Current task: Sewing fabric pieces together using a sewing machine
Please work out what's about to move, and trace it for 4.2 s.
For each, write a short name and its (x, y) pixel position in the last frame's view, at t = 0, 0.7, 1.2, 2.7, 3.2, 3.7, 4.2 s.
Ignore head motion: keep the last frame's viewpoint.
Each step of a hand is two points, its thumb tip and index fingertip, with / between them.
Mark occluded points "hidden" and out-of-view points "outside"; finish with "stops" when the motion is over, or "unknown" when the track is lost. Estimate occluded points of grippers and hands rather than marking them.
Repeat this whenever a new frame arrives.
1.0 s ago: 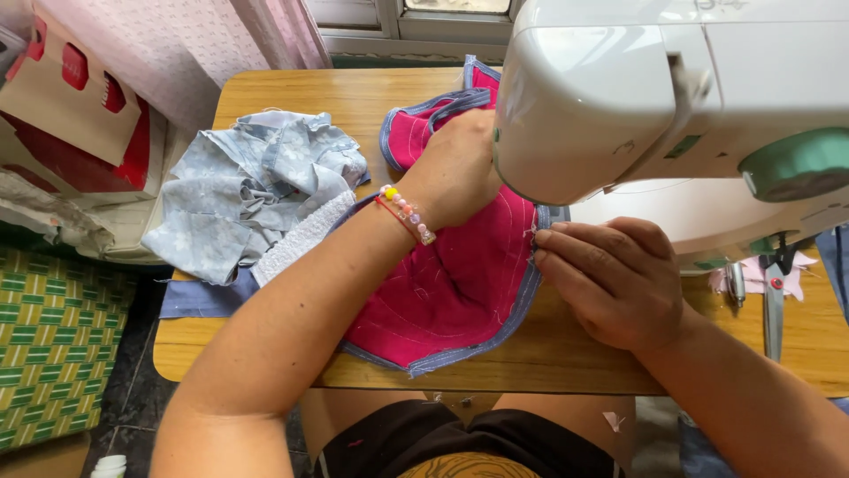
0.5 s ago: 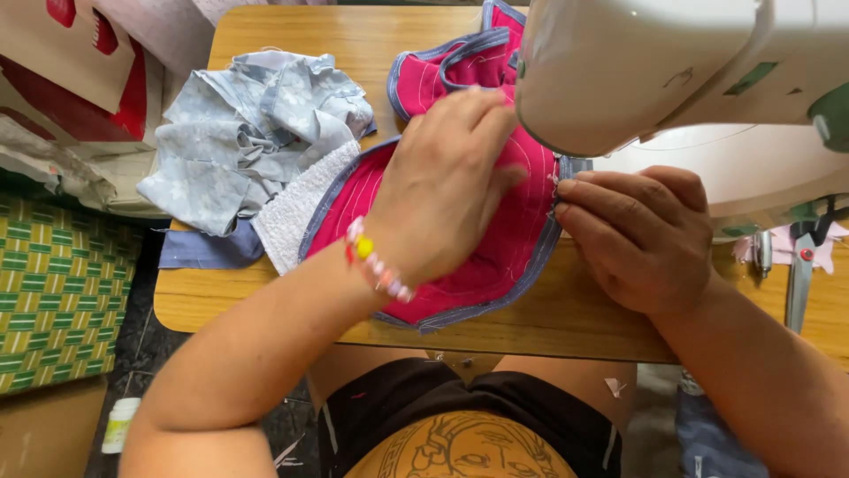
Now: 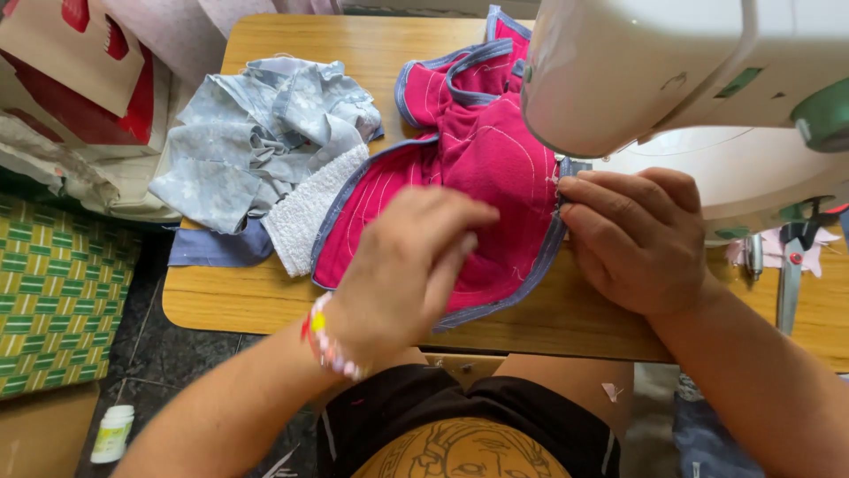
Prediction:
pink fabric piece with blue trim: (462, 199) (478, 209) (478, 202) (484, 193) (472, 185) (443, 175) (438, 183)
left hand: (477, 237)/(498, 215) (543, 94)/(522, 98) (542, 89)/(522, 90) (536, 70)/(532, 43) (496, 82)/(488, 93) (423, 94)/(425, 63) (367, 69)/(369, 63)
right hand: (573, 218)/(563, 217) (583, 226)/(557, 208) (589, 221)/(554, 196) (591, 210)/(558, 187) (576, 209)/(556, 191) (570, 211)/(545, 195) (576, 212)/(542, 195)

